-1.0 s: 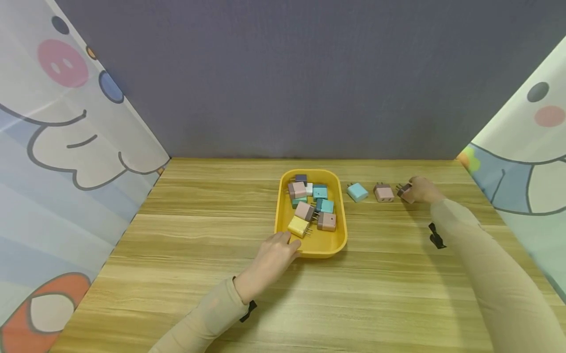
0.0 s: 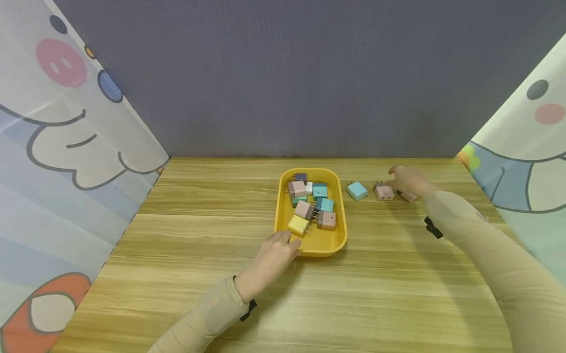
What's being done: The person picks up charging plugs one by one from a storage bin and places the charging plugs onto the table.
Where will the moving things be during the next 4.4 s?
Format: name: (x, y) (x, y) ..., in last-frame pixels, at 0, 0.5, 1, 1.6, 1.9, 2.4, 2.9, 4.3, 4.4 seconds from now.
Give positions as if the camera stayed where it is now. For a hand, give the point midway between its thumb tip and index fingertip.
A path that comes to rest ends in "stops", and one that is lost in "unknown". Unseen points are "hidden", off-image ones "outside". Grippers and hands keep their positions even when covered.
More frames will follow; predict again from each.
right hand: (393, 178) (380, 176) (368, 175) (352, 179) (341, 185) (327, 198) (322, 204) (317, 210) (317, 210)

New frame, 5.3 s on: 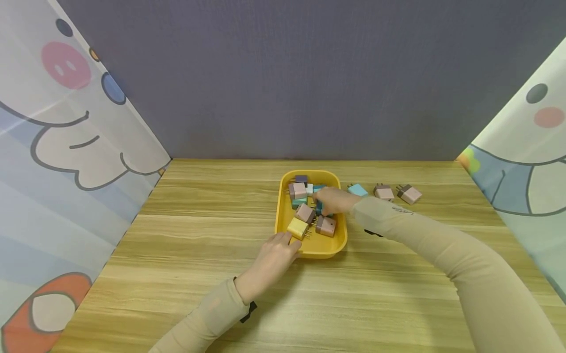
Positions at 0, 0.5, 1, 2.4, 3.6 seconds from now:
teal charging plug: (321, 207) (322, 205) (322, 202) (348, 178) (390, 174)
right hand: (317, 211) (318, 210) (319, 207) (347, 181) (389, 173)

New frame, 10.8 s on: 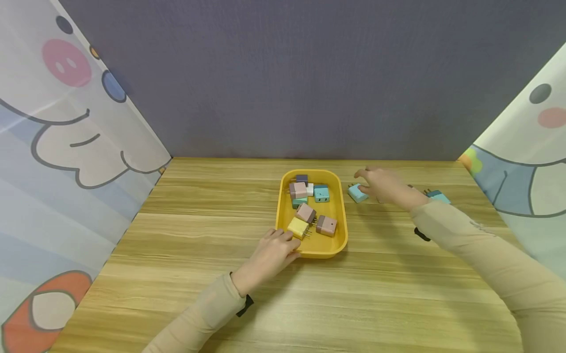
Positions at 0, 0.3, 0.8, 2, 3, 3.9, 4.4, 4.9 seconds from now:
pink and brown charging plug: (306, 213) (306, 213) (306, 213) (306, 213) (302, 213) (301, 209) (303, 203) (304, 201)
right hand: (360, 184) (347, 191) (327, 203) (297, 210) (295, 216) (295, 212) (298, 203) (299, 201)

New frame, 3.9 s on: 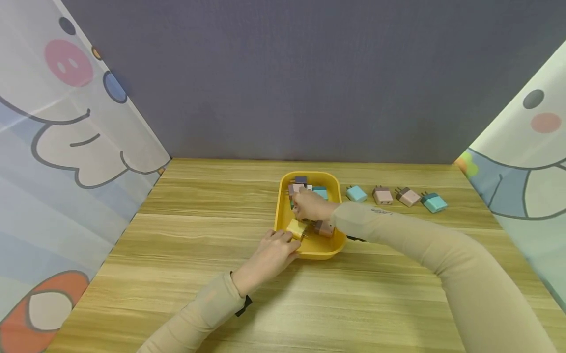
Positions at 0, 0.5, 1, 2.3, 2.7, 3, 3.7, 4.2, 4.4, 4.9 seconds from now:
pink and brown charging plug: (300, 210) (302, 203) (303, 201) (321, 199) (333, 197) (340, 198) (354, 201) (357, 208) (357, 210) (358, 214)
right hand: (294, 213) (297, 204) (298, 201) (319, 196) (333, 194) (340, 193) (355, 198) (358, 204) (358, 206) (357, 209)

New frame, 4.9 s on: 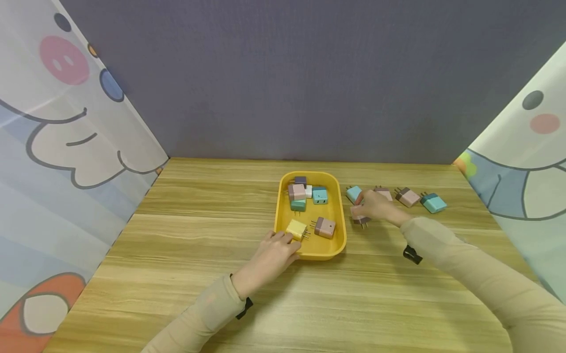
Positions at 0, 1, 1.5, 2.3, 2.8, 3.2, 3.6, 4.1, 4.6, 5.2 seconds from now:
right hand: (357, 210) (360, 217) (361, 217) (359, 217) (359, 217) (359, 217) (356, 208) (352, 197) (349, 194) (335, 188)

